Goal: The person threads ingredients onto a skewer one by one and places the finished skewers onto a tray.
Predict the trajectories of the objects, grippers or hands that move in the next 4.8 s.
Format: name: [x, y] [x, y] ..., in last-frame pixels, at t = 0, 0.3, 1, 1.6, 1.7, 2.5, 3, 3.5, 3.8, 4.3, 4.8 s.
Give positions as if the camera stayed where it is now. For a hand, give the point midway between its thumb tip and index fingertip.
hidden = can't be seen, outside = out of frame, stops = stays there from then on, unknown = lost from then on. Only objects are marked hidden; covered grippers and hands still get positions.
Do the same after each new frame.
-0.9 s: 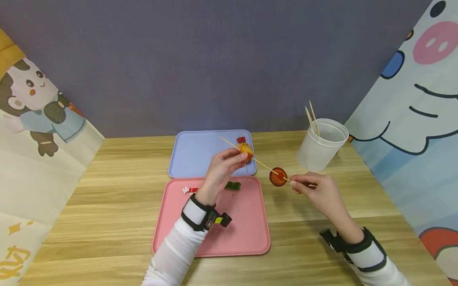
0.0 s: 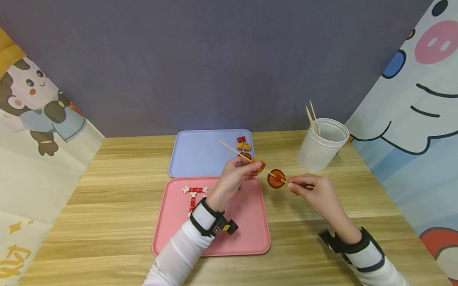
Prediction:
wooden skewer: [263, 168] [263, 168] [268, 167] [283, 164] [285, 163] [289, 164] [282, 160] [267, 157] [263, 158] [260, 160] [258, 161]
round brown toy mushroom: [276, 179] [275, 179] [278, 178] [297, 178] [300, 178] [303, 179] [296, 175] [281, 170] [277, 170] [275, 170] [273, 172]
orange toy food chunk: [259, 165] [259, 166] [263, 163] [282, 163] [284, 162] [289, 163] [281, 159] [265, 156] [260, 155] [257, 157] [255, 159]
green toy pepper: [232, 185] [232, 185] [232, 185] [233, 186] [232, 185] [232, 185] [229, 169] [219, 143] [215, 136] [209, 128] [211, 130]
left hand: [258, 164] [258, 165] [257, 165] [233, 182] [232, 183] [229, 186] [228, 173] [218, 148] [214, 140] [208, 132] [210, 133]
right hand: [292, 185] [291, 186] [293, 186] [311, 186] [313, 187] [317, 187] [310, 183] [296, 178] [293, 178] [290, 178] [289, 180]

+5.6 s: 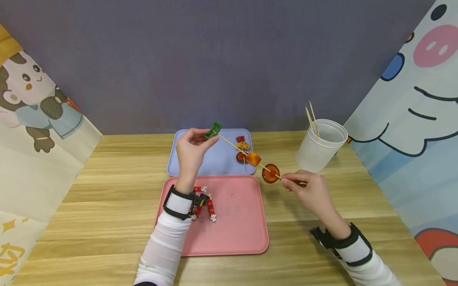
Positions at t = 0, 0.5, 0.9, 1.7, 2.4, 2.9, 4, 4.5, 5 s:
wooden skewer: [256, 162] [256, 163] [255, 165] [251, 165] [249, 165] [240, 157] [225, 152] [226, 155] [224, 156]
round brown toy mushroom: [270, 173] [270, 175] [268, 177] [264, 180] [260, 181] [244, 171] [227, 160] [227, 163] [225, 166]
orange toy food chunk: [253, 160] [253, 161] [251, 162] [249, 163] [247, 163] [238, 154] [224, 146] [225, 150] [224, 151]
green toy pepper: [213, 131] [215, 133] [216, 135] [230, 145] [240, 150] [233, 142] [223, 138] [223, 142] [222, 143]
left hand: [214, 135] [217, 136] [219, 140] [234, 151] [238, 155] [212, 144] [159, 161] stops
right hand: [286, 182] [285, 183] [282, 186] [276, 189] [270, 193] [251, 182] [230, 169] [231, 172] [229, 175]

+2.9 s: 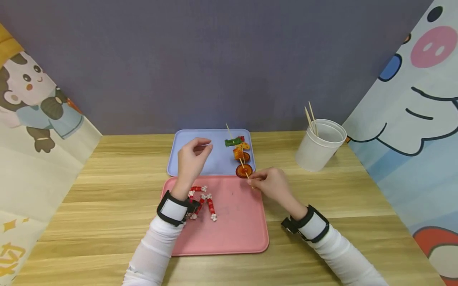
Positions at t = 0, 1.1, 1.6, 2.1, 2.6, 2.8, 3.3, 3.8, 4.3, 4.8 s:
wooden skewer: [240, 156] [225, 152] stops
round brown toy mushroom: [244, 171] [227, 160] [227, 163] stops
orange toy food chunk: [238, 153] [224, 146] [225, 150] stops
green toy pepper: [233, 142] [223, 138] [223, 142] stops
left hand: [213, 144] [160, 161] [162, 162] [163, 162] [163, 162] [163, 162] [179, 157] [202, 152] [214, 154] [216, 156]
right hand: [251, 182] [230, 169] [231, 171] [229, 174] [229, 175] [228, 175] [264, 140] [314, 132] [322, 126] [324, 124]

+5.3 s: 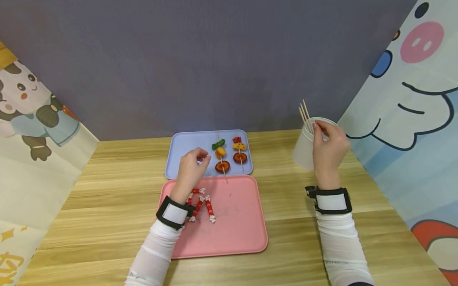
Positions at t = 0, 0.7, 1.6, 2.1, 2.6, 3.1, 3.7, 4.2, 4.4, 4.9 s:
wooden skewer: [314, 130] [329, 131] [319, 136] [277, 146] [260, 155] [257, 156] [240, 144] [233, 148] [237, 155] [244, 156]
left hand: [210, 156] [207, 155] [219, 155] [234, 155] [248, 165] [250, 169] [246, 163] [247, 163] [248, 162] [242, 171]
right hand: [321, 121] [351, 115] [344, 123] [299, 130] [282, 137] [277, 138] [268, 161] [267, 179] [265, 182] [274, 181]

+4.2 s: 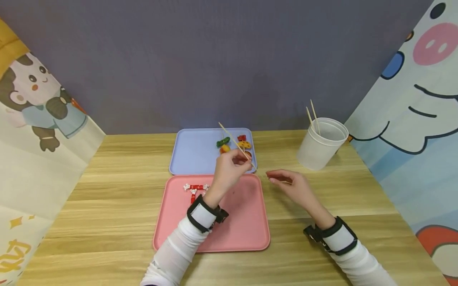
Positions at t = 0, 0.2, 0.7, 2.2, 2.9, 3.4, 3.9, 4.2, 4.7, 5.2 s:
wooden skewer: [238, 146] [242, 153] [249, 154] [274, 159] [250, 160] [245, 159] stops
red toy sausage with white ends: [196, 187] [196, 187] [196, 187] [196, 188] [200, 149] [205, 137] stops
left hand: [252, 162] [253, 160] [247, 169] [190, 188] [197, 154] [203, 143] stops
right hand: [271, 178] [270, 181] [278, 180] [305, 181] [283, 180] stops

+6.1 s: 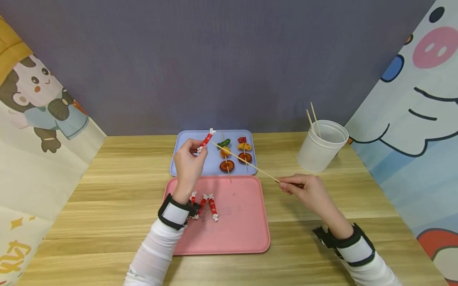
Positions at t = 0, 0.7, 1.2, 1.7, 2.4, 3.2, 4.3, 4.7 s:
wooden skewer: [245, 162] [245, 162] [245, 163] [243, 163] [240, 163] [236, 162] [243, 159] [258, 157]
red toy sausage with white ends: [207, 140] [207, 140] [210, 141] [212, 143] [216, 146] [243, 168] [264, 177] [278, 175]
left hand: [205, 145] [206, 145] [209, 146] [211, 149] [216, 153] [243, 176] [242, 184] [205, 189]
right hand: [282, 184] [282, 186] [281, 186] [281, 186] [275, 185] [268, 185] [274, 185] [289, 183]

